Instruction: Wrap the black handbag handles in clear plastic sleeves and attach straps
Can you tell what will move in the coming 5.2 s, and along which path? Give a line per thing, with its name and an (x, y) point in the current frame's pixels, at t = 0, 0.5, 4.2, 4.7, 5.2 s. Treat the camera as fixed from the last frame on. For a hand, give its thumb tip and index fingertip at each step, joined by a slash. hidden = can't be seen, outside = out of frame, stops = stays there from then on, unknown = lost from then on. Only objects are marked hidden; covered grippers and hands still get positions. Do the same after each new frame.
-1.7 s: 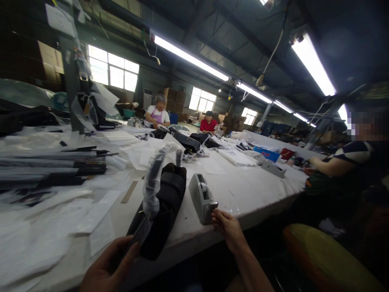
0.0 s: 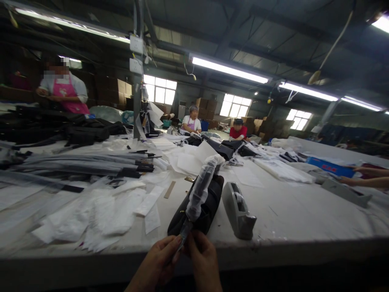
black handbag with wrapped handle: (198, 206) (198, 208) (198, 188) stops
coiled strap in plastic wrap: hidden hidden hidden (104, 144) (173, 126)
left hand: (184, 235)/(182, 251) (187, 239)/(181, 261) (106, 174)/(105, 171) (101, 139)/(105, 147) (168, 119)/(172, 123)

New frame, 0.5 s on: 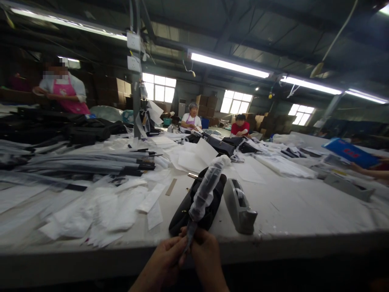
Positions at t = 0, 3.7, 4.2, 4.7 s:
black handbag with wrapped handle: (199, 204) (200, 185) stops
coiled strap in plastic wrap: hidden hidden (106, 144) (172, 123)
left hand: (189, 234)/(184, 255) (109, 173)/(108, 170) (103, 139)/(107, 146) (167, 116)/(171, 120)

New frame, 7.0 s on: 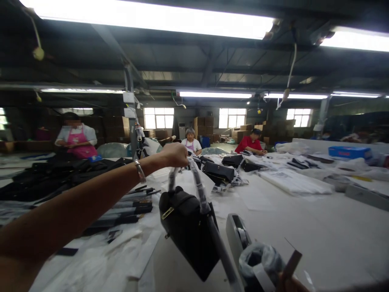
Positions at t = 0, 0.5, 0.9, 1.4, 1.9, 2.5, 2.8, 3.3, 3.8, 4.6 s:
black handbag with wrapped handle: (190, 231) (179, 255) (180, 259) (178, 260) (178, 257) (178, 257) (178, 259) (178, 260) (178, 256) (179, 254)
coiled strap in plastic wrap: (237, 250) (228, 244) (195, 209) (183, 197) (181, 196) (180, 201) (182, 200) (185, 198) (185, 197) (182, 200)
brown cardboard strip: (254, 263) (241, 257) (202, 212) (191, 205) (180, 198) (194, 209) (189, 211) (181, 231) (183, 231) (187, 217)
left hand: (187, 164)/(184, 166) (191, 185)/(185, 187) (191, 191)/(192, 194) (178, 198)/(180, 196) (179, 195)/(182, 197) (173, 197)/(178, 198) (176, 197)/(179, 199) (178, 198)/(179, 200) (180, 199)/(179, 200) (176, 201)/(181, 197)

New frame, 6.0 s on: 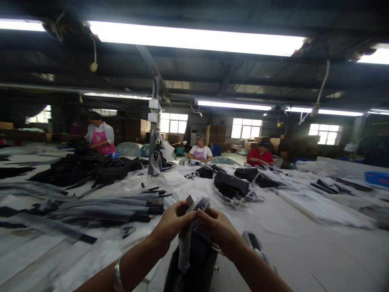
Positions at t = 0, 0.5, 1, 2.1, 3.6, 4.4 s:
black handbag with wrapped handle: (193, 261) (193, 263) (189, 264) (197, 263) (184, 263) (199, 262)
brown cardboard strip: (191, 203) (195, 213) (192, 214) hidden hidden hidden
left hand: (199, 212)/(196, 207) (196, 211)/(194, 207) (195, 215)/(193, 214) (191, 234)/(194, 218) (194, 224)/(195, 220) (196, 221)/(193, 220)
right hand: (200, 211)/(195, 212) (202, 219)/(199, 211) (196, 218)/(195, 213) (197, 221)/(195, 221) unknown

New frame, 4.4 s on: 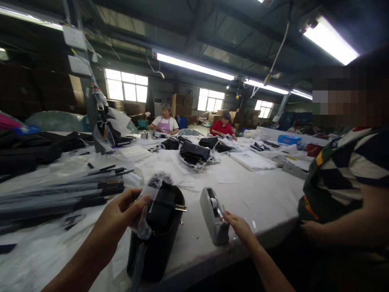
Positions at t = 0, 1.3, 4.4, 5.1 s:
black handbag with wrapped handle: (157, 231) (155, 239) (155, 232) (155, 232)
coiled strap in plastic wrap: (159, 183) (165, 186) (182, 172) (182, 172)
brown hang tag with clear packet: hidden hidden (113, 172) (122, 189)
left hand: (152, 195)/(150, 193) (158, 200)/(157, 200) (114, 153)/(113, 153) (115, 132)/(114, 137)
right hand: (222, 213)/(221, 219) (167, 204)/(165, 212) unknown

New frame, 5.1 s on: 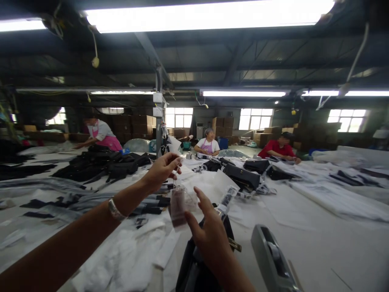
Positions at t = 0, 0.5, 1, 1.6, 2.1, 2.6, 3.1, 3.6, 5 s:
brown hang tag with clear packet: (184, 204) (161, 237) (181, 233) (181, 236) (193, 213) (190, 197) (186, 201) (187, 204) (191, 200)
brown hang tag with clear packet: (177, 207) (155, 240) (173, 225) (173, 223) (174, 219) (172, 217) (168, 222) (166, 225) hidden
left hand: (183, 159)/(181, 161) (178, 185)/(176, 187) (172, 185)/(173, 186) (171, 199)/(169, 209) (169, 202)/(169, 205) (170, 210)/(171, 214) (168, 205)/(169, 209) (168, 206)/(168, 210) (165, 203)/(169, 197)
right hand: (189, 213)/(195, 190) (172, 230)/(169, 210) (176, 219)/(176, 213) (180, 224)/(180, 211) (197, 212)/(195, 199) (194, 196)/(190, 187) (189, 199)/(184, 189) (190, 204)/(183, 197) (193, 193)/(192, 193)

